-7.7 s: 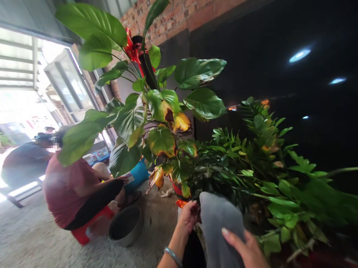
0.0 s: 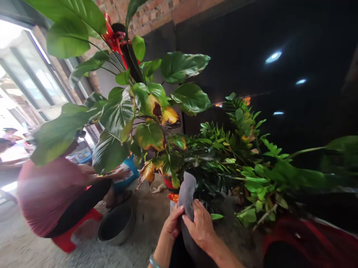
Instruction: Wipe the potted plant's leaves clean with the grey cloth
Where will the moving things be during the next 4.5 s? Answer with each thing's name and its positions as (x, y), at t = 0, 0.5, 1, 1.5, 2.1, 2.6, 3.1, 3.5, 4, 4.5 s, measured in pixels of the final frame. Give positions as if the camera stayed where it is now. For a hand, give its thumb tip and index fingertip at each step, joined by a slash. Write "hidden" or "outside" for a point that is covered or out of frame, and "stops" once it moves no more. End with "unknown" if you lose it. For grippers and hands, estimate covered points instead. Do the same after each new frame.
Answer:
grey cloth: (189, 212) (179, 217) (184, 216) (192, 213) (213, 208) (209, 201) (236, 237) (238, 239) (236, 234) (203, 179)
left hand: (186, 206)/(187, 199) (178, 202)/(179, 199) (183, 202)/(182, 200) (191, 205)/(190, 199) (216, 196)/(212, 186) (215, 188)/(209, 179) (240, 241)/(233, 224) (242, 246)/(233, 228) (241, 235)/(233, 219) (206, 162)/(199, 158)
right hand: (184, 216)/(183, 203) (296, 214)/(292, 217) (247, 183)/(244, 189) (239, 184)/(239, 187) (240, 184)/(242, 186) (238, 185)/(241, 187) (238, 187)/(236, 184) (238, 187)/(237, 185) (238, 187)/(239, 187) (238, 187)/(240, 188)

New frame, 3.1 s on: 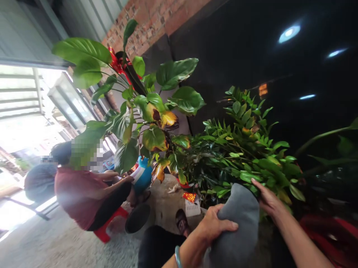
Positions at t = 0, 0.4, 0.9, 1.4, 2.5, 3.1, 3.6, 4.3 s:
grey cloth: (238, 227) (239, 229) (236, 224) (201, 173) (225, 196) (229, 215) (222, 215) (214, 181)
left hand: (239, 230)/(236, 216) (241, 234)/(235, 219) (239, 224)/(235, 211) (201, 157)/(198, 155) (223, 182)/(223, 178) (234, 203)/(232, 194) (225, 198)/(224, 191) (208, 171)/(208, 164)
right hand: (245, 181)/(244, 179) (246, 182)/(245, 179) (245, 182)/(246, 181) (245, 181)/(247, 182) (244, 182)/(246, 183) (246, 180)/(247, 183) (248, 181)/(251, 183) (250, 181)/(253, 181)

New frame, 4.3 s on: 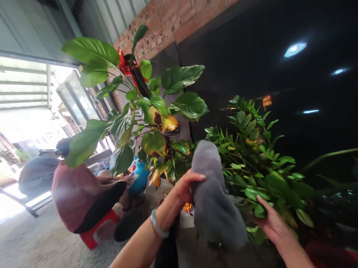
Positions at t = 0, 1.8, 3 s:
grey cloth: (214, 195) (191, 228) (204, 215)
left hand: (208, 183)/(207, 174) (195, 212)/(195, 213) (209, 207)/(211, 198)

